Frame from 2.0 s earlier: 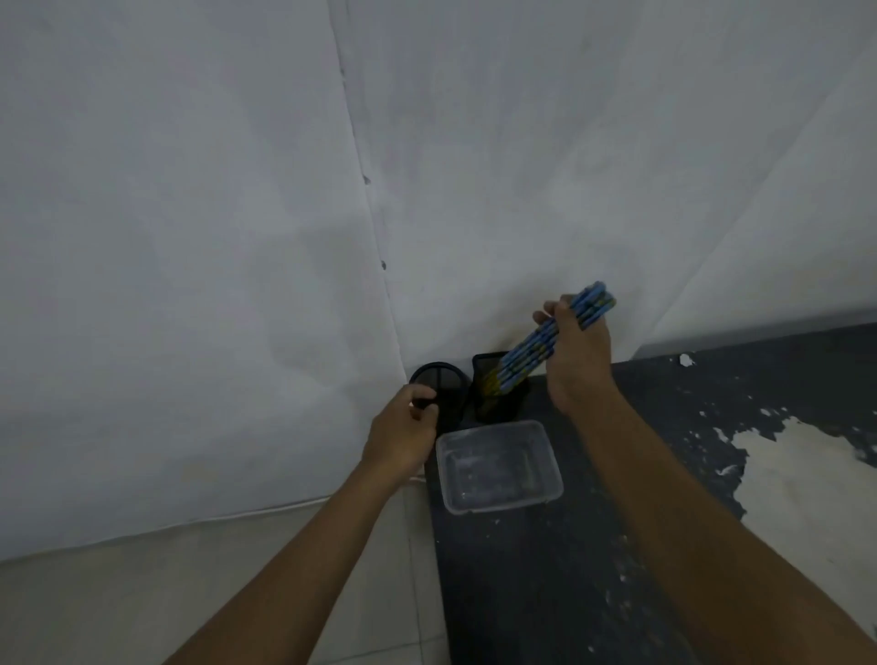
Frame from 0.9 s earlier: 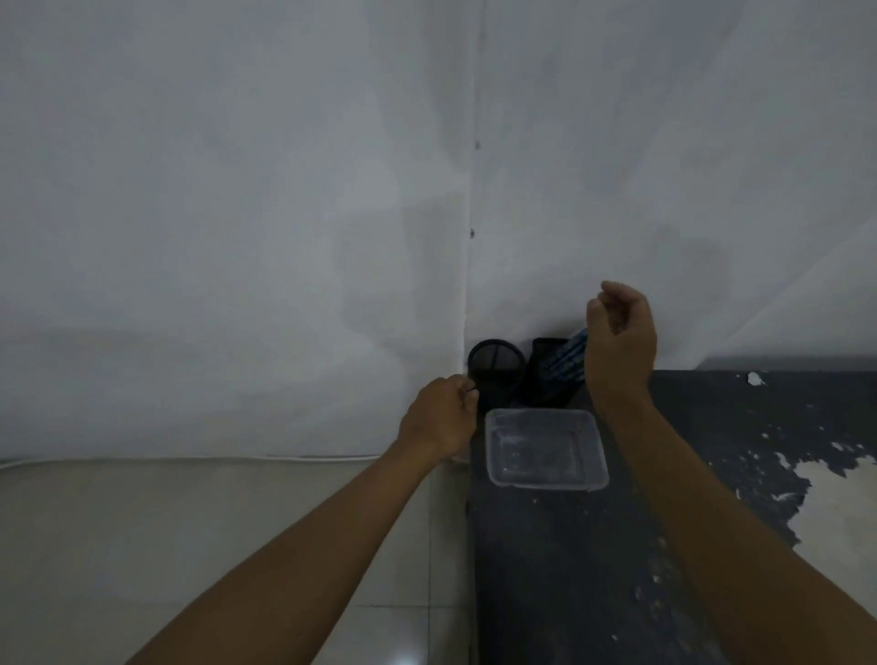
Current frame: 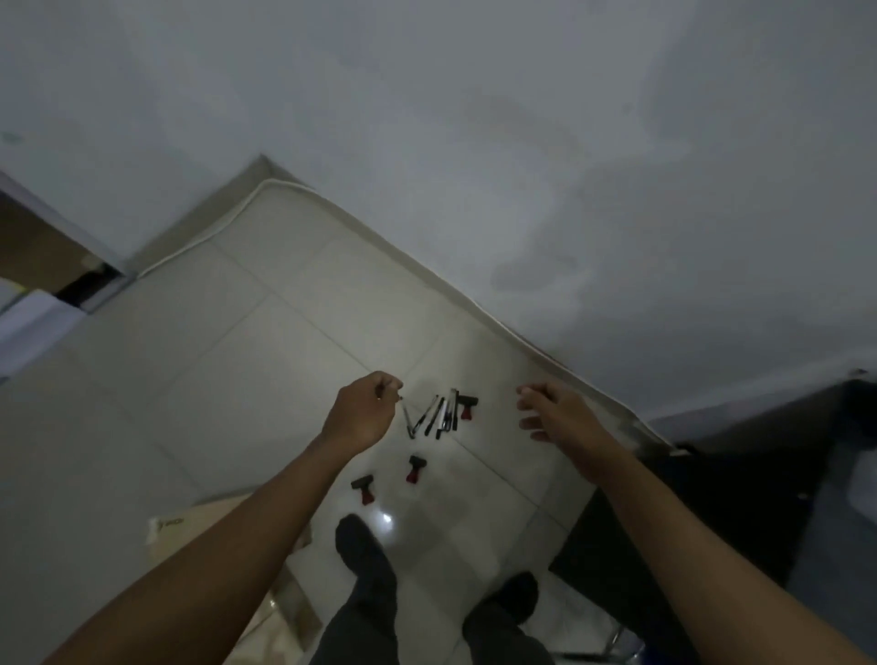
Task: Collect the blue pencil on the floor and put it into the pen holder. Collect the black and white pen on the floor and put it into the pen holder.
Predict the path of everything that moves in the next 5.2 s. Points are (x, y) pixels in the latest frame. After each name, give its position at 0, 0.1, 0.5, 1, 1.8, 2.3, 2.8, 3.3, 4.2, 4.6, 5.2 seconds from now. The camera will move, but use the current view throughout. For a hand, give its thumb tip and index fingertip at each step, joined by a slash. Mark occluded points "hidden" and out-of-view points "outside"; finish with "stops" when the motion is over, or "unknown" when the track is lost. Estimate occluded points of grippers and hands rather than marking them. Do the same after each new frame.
bunch of black and clear pens: (430, 414) (430, 414) (430, 414) (430, 414) (430, 414) (430, 414) (421, 416) (407, 416) (418, 412) stops
left hand: (391, 383)/(403, 386) (359, 385)/(371, 386) (343, 420)/(356, 419) (415, 449)/(418, 453) (418, 408)/(412, 407) (419, 402)/(415, 405) (422, 412)/(416, 410) (414, 406)/(415, 412) (421, 412)/(415, 409) (425, 405)/(426, 409) (426, 399)/(433, 404)
right hand: (525, 391)/(515, 394) (480, 392)/(473, 398) (437, 402)/(432, 409) (447, 422)/(445, 427) (458, 403)/(460, 406) (456, 408)/(459, 409) (442, 413)/(451, 415) (441, 404)/(448, 408) (452, 406)/(457, 412) (445, 402)/(445, 406) (430, 402)/(418, 402)

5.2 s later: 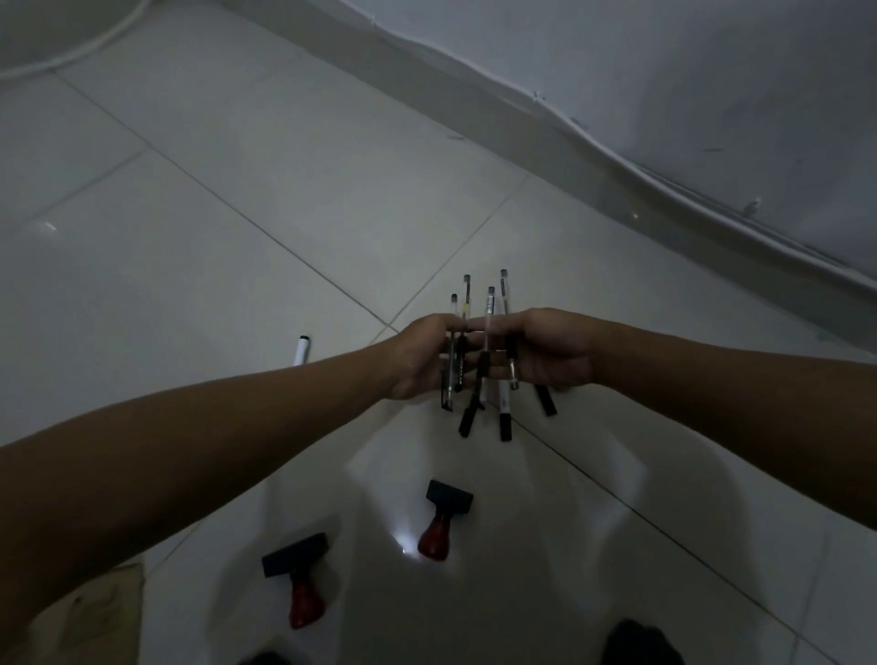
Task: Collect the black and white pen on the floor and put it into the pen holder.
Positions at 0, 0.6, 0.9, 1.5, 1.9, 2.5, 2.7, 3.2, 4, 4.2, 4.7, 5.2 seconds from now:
bunch of black and clear pens: (466, 350) (412, 339) (417, 361) (409, 362) (365, 365) (329, 372) (341, 365) (343, 374) (252, 389) (261, 384) (371, 353) (421, 334)
black pen: (539, 384) (539, 384) (534, 371) (515, 335) (472, 383) (393, 346) (379, 349) hidden hidden hidden hidden hidden
black pen: (474, 398) (474, 398) (474, 398) (474, 398) (474, 388) (411, 346) (394, 349) hidden hidden hidden hidden hidden
white marker with black cap: (504, 395) (504, 395) (504, 395) (504, 395) (504, 395) (504, 395) (504, 395) (504, 395) (495, 395) (489, 384) (436, 348) (457, 335)
white marker with black cap: (302, 352) (302, 352) (302, 352) (302, 352) (302, 352) (302, 352) (302, 352) (302, 352) (293, 384) (294, 382) (391, 338) (434, 317)
left hand: (472, 328)/(491, 336) (435, 310)/(434, 332) (449, 329)/(437, 355) (451, 339)/(430, 361) (399, 335)/(383, 358) (355, 340)/(350, 359) (357, 312)/(361, 346) (377, 348)/(377, 367) (308, 374)/(268, 391) (310, 374)/(281, 385) (395, 329)/(408, 344) (454, 300)/(463, 329)
right hand: (483, 332)/(450, 332) (500, 308)/(496, 319) (532, 359)/(558, 361) (519, 338)/(521, 347) (456, 394)/(488, 382) (397, 356)/(385, 363) (380, 374)/(363, 364) (365, 396)/(346, 385) (487, 389)/(509, 398) (479, 370)/(499, 382) (436, 335)/(412, 341) (448, 315)/(436, 320)

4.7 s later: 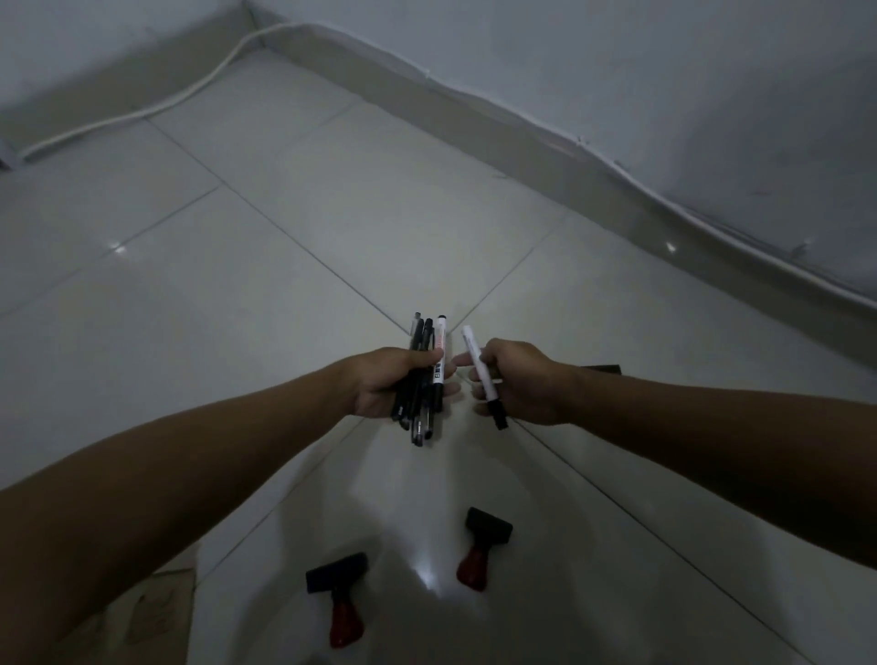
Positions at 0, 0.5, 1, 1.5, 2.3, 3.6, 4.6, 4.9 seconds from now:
bunch of black and clear pens: (419, 378) (465, 363) (484, 371) (479, 407) (487, 399) (486, 397) (527, 366) (661, 308)
white marker with black cap: (484, 377) (512, 364) (514, 358) hidden hidden hidden hidden hidden
white marker with black cap: (438, 365) (487, 346) (502, 358) hidden hidden hidden hidden hidden
left hand: (442, 357)/(454, 372) (501, 331)/(507, 359) (525, 320)/(535, 352) (538, 396)/(515, 407) (529, 424)/(495, 385) (536, 382)/(516, 397) (581, 337)/(587, 351) (835, 121)/outside
right hand: (482, 363)/(458, 368) (495, 345)/(482, 350) (492, 347)/(501, 341) (504, 321)/(489, 321) (508, 411)/(518, 405) (501, 321)/(477, 339) (545, 266)/(506, 314) outside

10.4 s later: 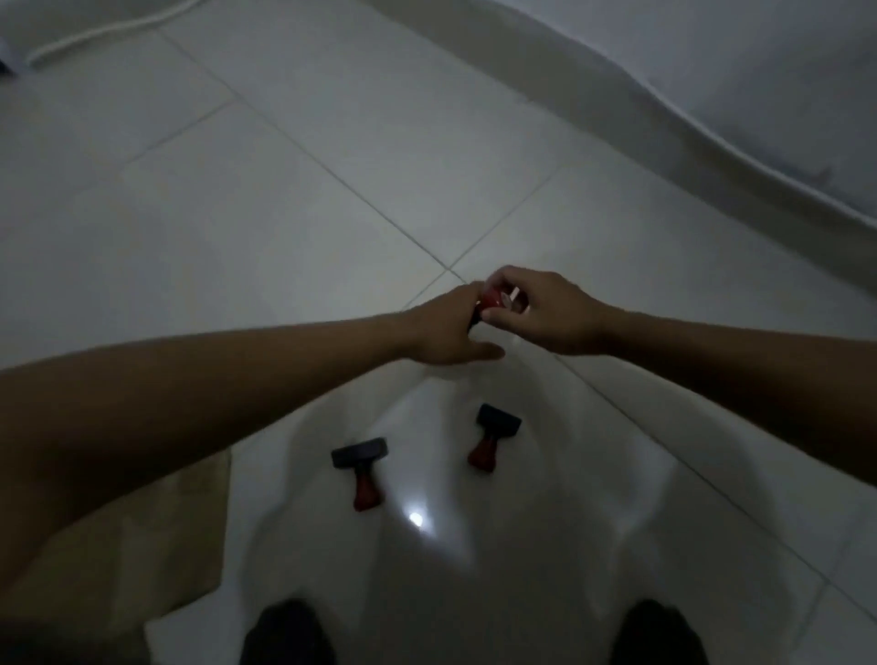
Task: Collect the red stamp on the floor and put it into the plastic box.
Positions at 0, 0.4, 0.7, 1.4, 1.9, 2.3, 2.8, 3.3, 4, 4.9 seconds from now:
red and black stamp: (489, 303) (427, 326) (416, 341) (407, 327) (425, 295) (442, 304) (446, 288) (447, 274) hidden hidden
red and black stamp: (491, 437) (491, 437) (473, 450) (496, 372) (513, 312) (504, 302) (510, 275) (501, 272) hidden hidden
red and black stamp: (363, 470) (363, 470) (363, 470) (385, 449) (481, 316) (471, 295) (473, 276) (476, 264) hidden hidden
left hand: (503, 348)/(503, 309) (443, 350)/(417, 352) (431, 360)/(405, 362) (431, 345)/(416, 356) (464, 293)/(465, 295) (477, 322)/(471, 311) (491, 295)/(486, 288) (492, 285)/(490, 272) unknown
right hand: (484, 312)/(486, 299) (491, 428)/(469, 395) (476, 455)/(465, 447) (403, 473)/(390, 463) (476, 328)/(477, 315) (470, 315)/(458, 292) (495, 270)/(489, 253) (490, 279)/(483, 251) unknown

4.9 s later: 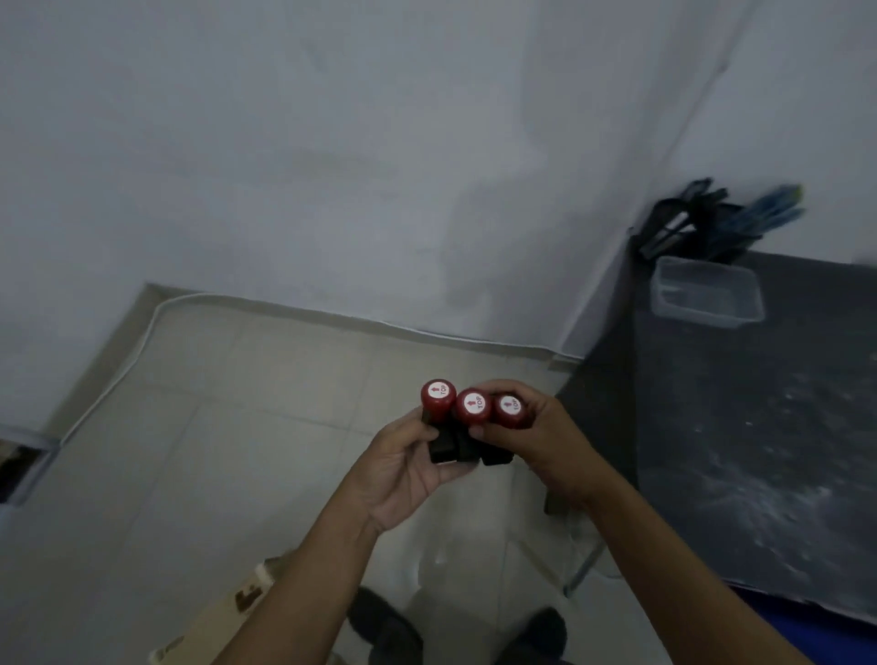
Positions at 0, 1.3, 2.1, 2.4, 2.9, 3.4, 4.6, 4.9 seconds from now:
red and black stamp: (440, 414) (646, 269) (686, 280) (699, 254) (689, 268) (685, 285) stops
red and black stamp: (506, 422) (727, 279) (733, 260) (733, 260) (733, 260) (726, 270) (711, 289) (711, 289)
red and black stamp: (471, 420) (664, 284) (714, 286) (785, 261) (740, 291) stops
left hand: (447, 434)/(468, 410) (652, 285)/(681, 271) (704, 285)/(703, 281) (717, 256)/(718, 263) (710, 275)/(691, 265) (700, 287)/(683, 279) (660, 295)/(660, 274) (652, 331)/(642, 316)
right hand: (474, 434)/(472, 397) (722, 281)/(733, 265) (720, 281)/(727, 256) (791, 257)/(790, 249) (745, 293)/(752, 278) (714, 295)/(722, 264) (743, 330)/(758, 315) (706, 352)/(713, 336)

